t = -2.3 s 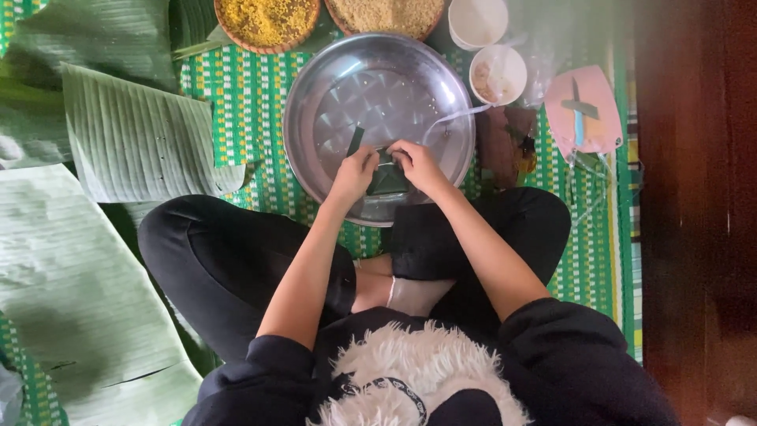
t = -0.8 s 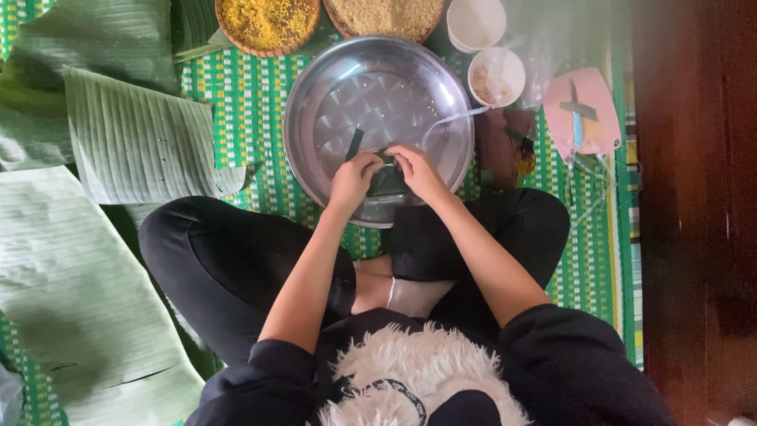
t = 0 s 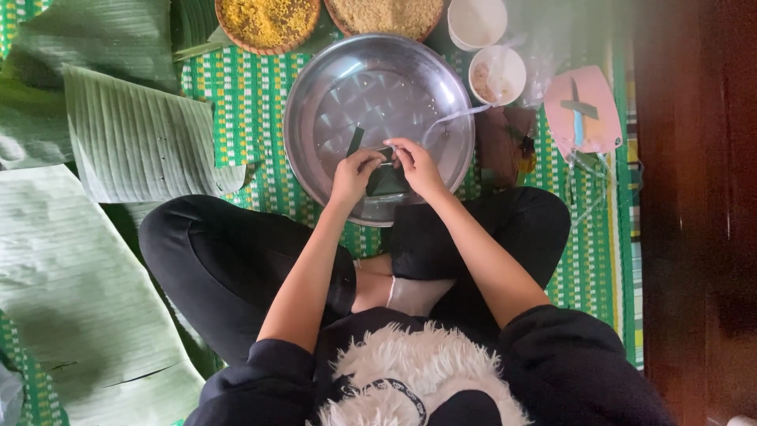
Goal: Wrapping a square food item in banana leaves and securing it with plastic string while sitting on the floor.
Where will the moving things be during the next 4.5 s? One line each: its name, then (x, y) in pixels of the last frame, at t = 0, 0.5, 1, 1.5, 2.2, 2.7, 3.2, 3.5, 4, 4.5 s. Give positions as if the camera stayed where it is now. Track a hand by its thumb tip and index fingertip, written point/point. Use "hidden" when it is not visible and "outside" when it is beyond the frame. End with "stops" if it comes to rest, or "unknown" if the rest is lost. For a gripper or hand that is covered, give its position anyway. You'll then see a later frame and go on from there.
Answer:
white plastic string: (387, 161) (387, 158) (386, 157) (387, 163) (399, 169) (388, 175) (378, 173) stops
left hand: (377, 161)/(383, 159) (375, 163)/(385, 158) (380, 160)/(365, 152) (365, 152)/(366, 147) (384, 128)/(384, 129) (370, 138)/(363, 138) (341, 164)/(334, 167) (337, 156)/(340, 157) (347, 162)/(351, 163) (343, 165)/(345, 165)
right hand: (398, 152)/(387, 144) (396, 156)/(384, 148) (390, 164)/(383, 158) (409, 165)/(408, 154) (401, 214)/(399, 223) (396, 207)/(387, 222) (428, 167)/(418, 180) (412, 172)/(411, 170) (415, 184)/(420, 189) (407, 186)/(411, 185)

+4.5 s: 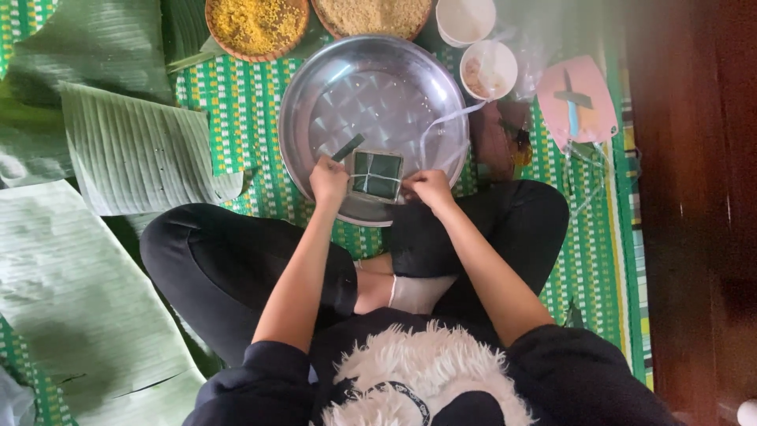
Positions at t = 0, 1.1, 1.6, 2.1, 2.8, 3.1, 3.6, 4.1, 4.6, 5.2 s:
square banana leaf parcel: (376, 175) (382, 161) (380, 145) (378, 161) (384, 164) (380, 170) (374, 160) (379, 162) (375, 174) (383, 189)
square wooden mold frame: (376, 176) (381, 153) (378, 138) (378, 161) (384, 166) (380, 172) (379, 167) (378, 161) (373, 174) (382, 190)
white plastic string: (373, 176) (387, 163) (404, 134) (371, 163) (375, 161) (378, 146) (374, 141) (379, 159) (385, 172) (392, 193)
left hand: (335, 167)/(337, 167) (351, 169)/(353, 173) (350, 154)/(349, 156) (350, 160)/(353, 163) (364, 157)/(364, 158) (370, 154)/(372, 152) (375, 161)/(376, 166) (359, 155)/(363, 156) (353, 151)/(359, 150) (352, 162)/(366, 159)
right hand: (401, 185)/(404, 184) (416, 155)/(416, 156) (410, 138)/(411, 136) (408, 156)/(411, 156) (395, 155)/(394, 153) (382, 155)/(376, 156) (376, 151)/(370, 153) (450, 168)/(446, 149) (380, 187)/(401, 148) (402, 185)/(404, 164)

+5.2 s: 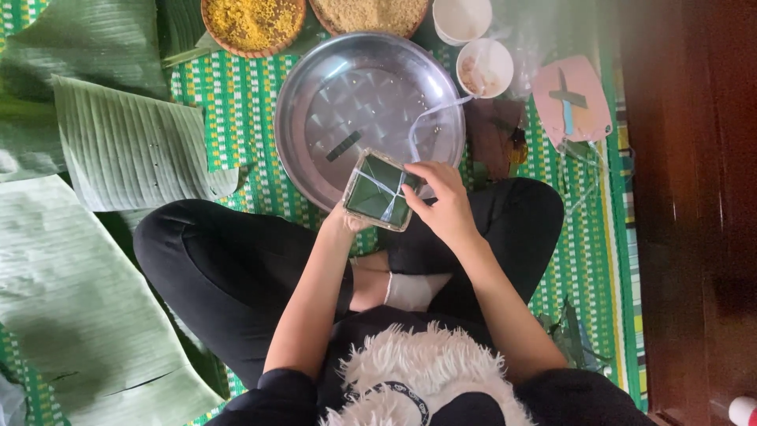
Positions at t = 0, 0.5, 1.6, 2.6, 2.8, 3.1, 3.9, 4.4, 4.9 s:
square banana leaf parcel: (381, 189) (378, 180) (377, 174) (382, 169) (382, 169) (380, 166) (380, 166) (373, 166) (372, 182)
square wooden mold frame: (380, 191) (377, 181) (377, 175) (382, 172) (383, 172) (380, 169) (380, 169) (372, 169) (372, 171)
white plastic string: (389, 193) (386, 183) (367, 167) (387, 159) (385, 154) (383, 159) (384, 158) (382, 157) (406, 131)
left hand: (349, 162)/(363, 158) (352, 158)/(375, 157) (280, 135)/(302, 132) (358, 151)/(362, 154) (357, 140)/(366, 145) (362, 144)/(366, 151) (356, 142)/(363, 149) (379, 123)/(380, 124) (419, 139)/(416, 138)
right hand: (400, 186)/(402, 164) (386, 189)/(417, 145) (400, 169)/(401, 169) (406, 152)/(410, 150) (401, 138)/(400, 146) (399, 143)/(400, 148) (401, 138)/(401, 144) (375, 177)/(381, 181) (371, 162)/(378, 163)

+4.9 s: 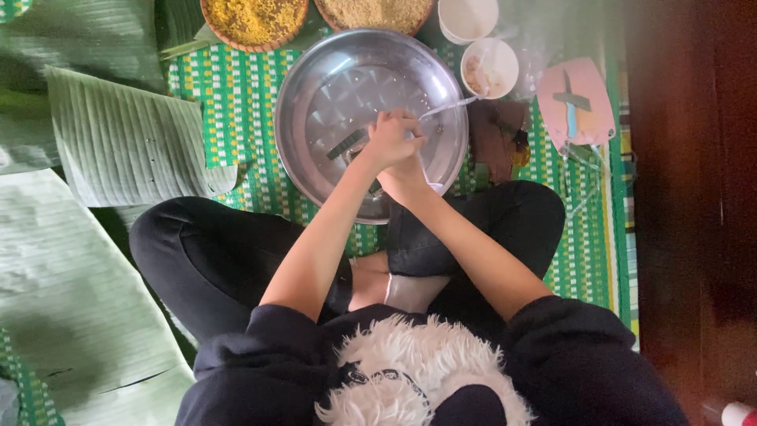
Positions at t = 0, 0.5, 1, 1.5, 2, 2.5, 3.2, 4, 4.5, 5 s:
square banana leaf parcel: (374, 183) (374, 173) (372, 159) (379, 166) (375, 161) (373, 165) (371, 170) (371, 163) (376, 163) (377, 164)
white plastic string: (409, 134) (383, 151) (391, 152) (385, 155) (378, 152) (378, 156) (377, 163) (375, 155) (387, 152) (388, 152)
left hand: (421, 142)/(418, 141) (372, 155)/(366, 155) (371, 167)/(364, 177) (357, 162)/(359, 171) (343, 170)/(349, 180) (343, 169)/(340, 173) (337, 170)/(335, 172) (328, 155)/(327, 168) (377, 163)/(361, 168) (377, 160)/(322, 153)
right hand: (373, 163)/(380, 165) (376, 167)/(375, 165) (368, 175)/(369, 164) (404, 145)/(401, 146) (394, 138)/(396, 138) (397, 149)/(401, 148) (408, 156)/(414, 155) (414, 132)/(412, 143) (411, 125)/(413, 132) (408, 142)/(408, 141)

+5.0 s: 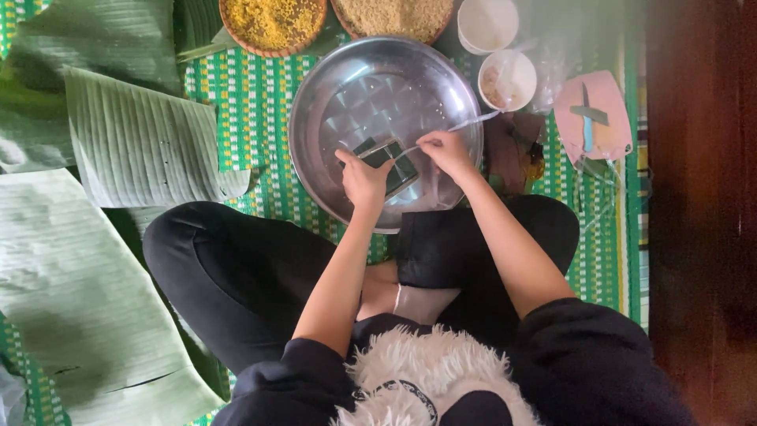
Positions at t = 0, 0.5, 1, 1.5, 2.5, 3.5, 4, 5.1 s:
square wooden mold frame: (390, 167) (394, 170) (392, 167) (391, 166) (376, 175) (334, 106) (355, 114) (355, 114)
white plastic string: (401, 154) (399, 160) (408, 165) (409, 163) (397, 166) (388, 171) (387, 163) (390, 160)
left hand: (390, 162)/(335, 153) (395, 162)/(347, 153) (386, 164)/(337, 149) (391, 161)/(338, 149) (363, 165)/(357, 155) (321, 126)/(306, 115) (375, 176)/(369, 178) (366, 174)/(358, 171)
right hand: (422, 144)/(421, 144) (408, 158)/(420, 163) (401, 142)/(412, 159) (400, 161)/(407, 155) (391, 162)/(401, 153) (392, 164)/(406, 159) (394, 157)/(402, 165) (408, 155)/(406, 152)

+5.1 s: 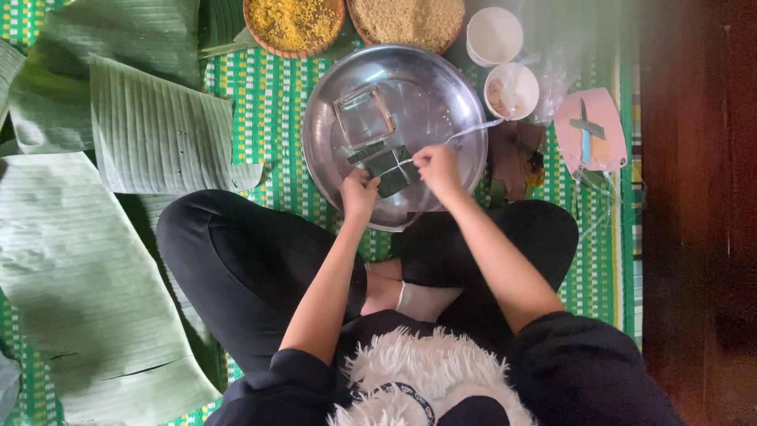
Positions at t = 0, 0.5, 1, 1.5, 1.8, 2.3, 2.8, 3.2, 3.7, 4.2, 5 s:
square banana leaf parcel: (392, 172) (394, 174) (394, 175) (396, 172) (416, 162) (403, 168) (398, 178) (399, 173) (393, 171) stops
white plastic string: (397, 166) (399, 168) (400, 169) (399, 166) (418, 152) (416, 169) (409, 177) (410, 173) (387, 147) (386, 147) (384, 155)
left hand: (372, 178)/(365, 175) (370, 180)/(366, 176) (367, 178)/(364, 176) (368, 180)/(368, 178) (385, 174)/(388, 173) (379, 175)/(379, 177) (374, 182)/(373, 193) (377, 167)/(376, 174) (376, 162)/(377, 166) (382, 168)/(369, 156) (389, 169)/(387, 156)
right hand: (415, 162)/(413, 159) (422, 158)/(422, 157) (417, 164)/(418, 159) (421, 157)/(418, 156) (440, 145)/(437, 149) (428, 176)/(425, 177) (434, 179)/(438, 185) (418, 173)/(422, 186) (413, 176)/(408, 168) (405, 157)/(395, 152) (396, 163)/(393, 155)

